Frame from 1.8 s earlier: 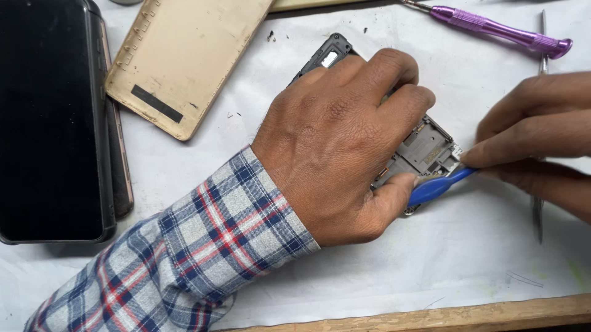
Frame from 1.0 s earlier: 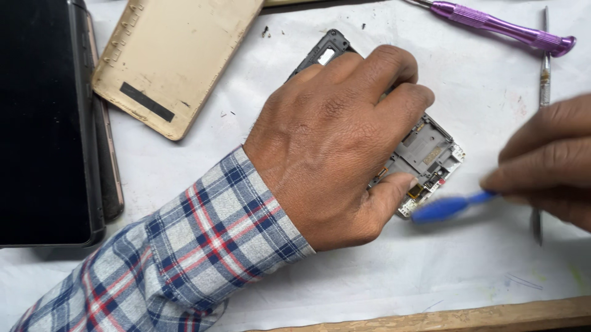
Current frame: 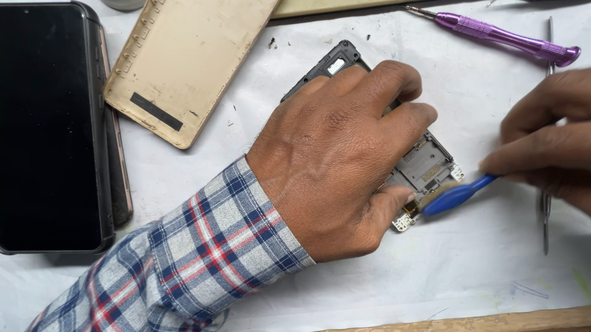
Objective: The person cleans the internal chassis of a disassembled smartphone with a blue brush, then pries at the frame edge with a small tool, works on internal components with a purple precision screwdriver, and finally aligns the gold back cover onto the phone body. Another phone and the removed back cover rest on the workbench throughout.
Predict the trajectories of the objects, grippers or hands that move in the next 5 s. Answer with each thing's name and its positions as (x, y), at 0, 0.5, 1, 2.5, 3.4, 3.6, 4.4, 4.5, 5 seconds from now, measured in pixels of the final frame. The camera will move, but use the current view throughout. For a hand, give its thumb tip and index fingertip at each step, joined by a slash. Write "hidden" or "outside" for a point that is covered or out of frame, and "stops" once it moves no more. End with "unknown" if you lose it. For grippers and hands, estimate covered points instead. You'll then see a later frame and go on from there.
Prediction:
disassembled smartphone chassis: (414, 163) (408, 166) (409, 165) (407, 166) (407, 165) (406, 165) (404, 163) (402, 166) (398, 157)
blue cleaning brush: (479, 184) (494, 156) (497, 148) (524, 117) (483, 122) (499, 127) (456, 152) (476, 135) (452, 157)
left hand: (404, 197)/(420, 116) (395, 231)/(423, 121) (395, 233)/(422, 119) (391, 238)/(422, 123) (391, 236)/(422, 123) (392, 236)/(421, 122) (389, 236)/(421, 119) (389, 230)/(425, 117) (374, 197)/(425, 104)
right hand: (514, 169)/(499, 159) (511, 148)/(501, 133) (501, 146)/(490, 132) (540, 116)/(529, 103) (525, 120)/(515, 106) (501, 121)/(488, 108) (505, 143)/(482, 131) (507, 134)/(489, 121) (481, 159)/(455, 141)

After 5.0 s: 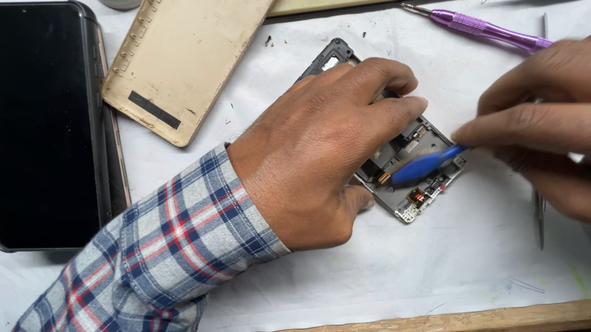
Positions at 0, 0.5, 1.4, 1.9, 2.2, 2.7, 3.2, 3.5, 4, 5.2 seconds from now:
disassembled smartphone chassis: (395, 154) (394, 155) (393, 155) (394, 156) (392, 156) (393, 155) (394, 151) (393, 139) (383, 139) (382, 140)
blue cleaning brush: (450, 154) (451, 159) (531, 139) (523, 168) (472, 197) (474, 207) (487, 201) (517, 146) (507, 154) (505, 139)
left hand: (372, 194)/(420, 101) (374, 196)/(417, 107) (371, 194)/(421, 107) (368, 197)/(416, 109) (367, 195)/(417, 106) (371, 193)/(420, 105) (382, 185)/(416, 95) (398, 180)/(363, 104) (399, 188)/(365, 101) (398, 190)/(369, 98)
right hand: (478, 156)/(452, 139) (487, 163)/(467, 148) (515, 137)/(507, 125) (533, 168)/(516, 155) (502, 194)/(491, 177) (511, 202)/(496, 184) (513, 196)/(507, 175) (522, 147)/(519, 130) (520, 157)/(508, 136) (518, 140)/(509, 122)

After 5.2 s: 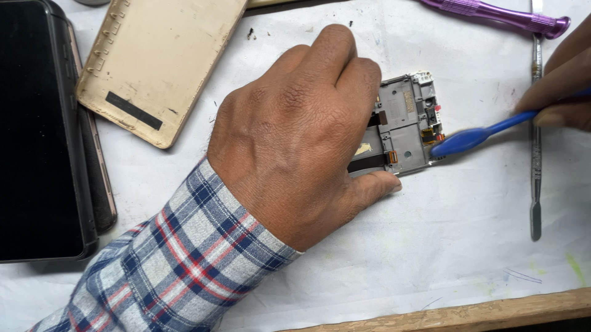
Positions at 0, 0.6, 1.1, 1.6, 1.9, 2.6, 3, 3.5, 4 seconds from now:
disassembled smartphone chassis: (375, 133) (374, 134) (373, 134) (373, 134) (371, 135) (371, 136) (372, 135) (370, 136) (365, 113)
blue cleaning brush: (500, 127) (501, 130) (491, 136) (486, 99) (480, 88) (484, 90) (499, 78) (495, 73) (489, 35)
left hand: (393, 183)/(360, 91) (392, 183)/(360, 88) (392, 186)/(359, 93) (393, 184)/(357, 96) (391, 182)/(357, 96) (392, 184)/(358, 94) (394, 184)/(363, 90) (391, 182)/(359, 94) (405, 146)/(351, 56)
right hand: (513, 127)/(503, 109) (515, 146)/(503, 127) (511, 144)/(494, 123) (506, 104)/(505, 86) (515, 91)/(512, 76) (500, 85)/(499, 77) (499, 69)/(499, 61) (509, 69)/(512, 63) (496, 70)/(506, 45)

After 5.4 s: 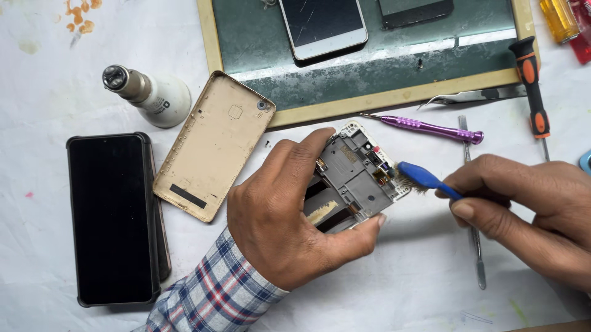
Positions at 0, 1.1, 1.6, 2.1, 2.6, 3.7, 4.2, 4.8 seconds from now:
disassembled smartphone chassis: (337, 186) (346, 197) (346, 197) (348, 193) (341, 192) (345, 193) (344, 188) (323, 145)
blue cleaning brush: (445, 189) (457, 171) (449, 141) (440, 150) (408, 196) (397, 231) (408, 197) (413, 199)
left hand: (373, 218)/(329, 131) (394, 237)/(345, 147) (356, 212)/(361, 159) (353, 210)/(360, 150) (330, 170)/(359, 147) (360, 171)/(365, 142) (370, 176)/(364, 146) (311, 138)/(313, 112)
right hand: (463, 210)/(455, 198) (466, 179)/(451, 167) (459, 159)/(448, 136) (455, 168)/(441, 144) (428, 201)/(412, 176) (420, 226)/(397, 207) (422, 203)/(405, 181) (424, 206)/(406, 182)

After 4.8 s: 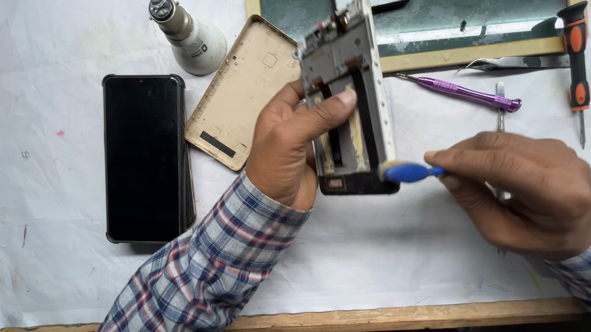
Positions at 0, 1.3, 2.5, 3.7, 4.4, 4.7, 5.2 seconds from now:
disassembled smartphone chassis: (349, 111) (329, 120) (322, 119) (323, 120) stops
blue cleaning brush: (435, 172) (439, 128) (433, 165) (427, 180) (437, 168) (429, 172) (426, 175)
left hand: (341, 98)/(340, 79) (363, 136)/(360, 72) (349, 151)/(345, 83) (348, 150)/(345, 85) (348, 142)/(343, 86) (356, 143)/(347, 82) (355, 145)/(348, 86)
right hand: (445, 180)/(429, 154) (447, 144)/(442, 128) (445, 175)/(431, 157) (456, 182)/(432, 164) (455, 185)/(453, 165) (446, 188)/(446, 165) (442, 194)/(441, 172)

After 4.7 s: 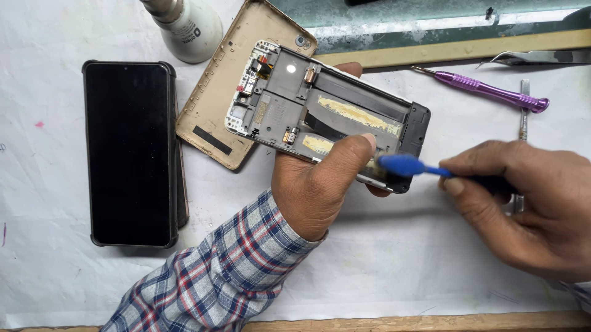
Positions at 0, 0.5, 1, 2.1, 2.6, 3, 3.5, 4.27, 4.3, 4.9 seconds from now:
disassembled smartphone chassis: (329, 116) (330, 117) (329, 116) (345, 124) (343, 127) (338, 124) stops
blue cleaning brush: (437, 172) (433, 175) (442, 171) (447, 200) (477, 145) (445, 181) (451, 173) (476, 141) (478, 138) (464, 152)
left hand: (362, 141)/(354, 74) (361, 143)/(355, 78) (360, 135)/(354, 69) (344, 135)/(362, 75) (343, 140)/(360, 83) (334, 137)/(352, 82) (333, 136)/(354, 82) (339, 142)/(359, 87) (340, 142)/(360, 87) (350, 141)/(359, 72)
right hand: (454, 189)/(455, 164) (449, 196)/(449, 171) (458, 189)/(458, 165) (459, 207)/(456, 179) (473, 174)/(468, 171) (444, 201)/(445, 183) (453, 190)/(467, 159) (469, 170)/(467, 170) (469, 168)/(469, 168) (467, 191)/(477, 165)

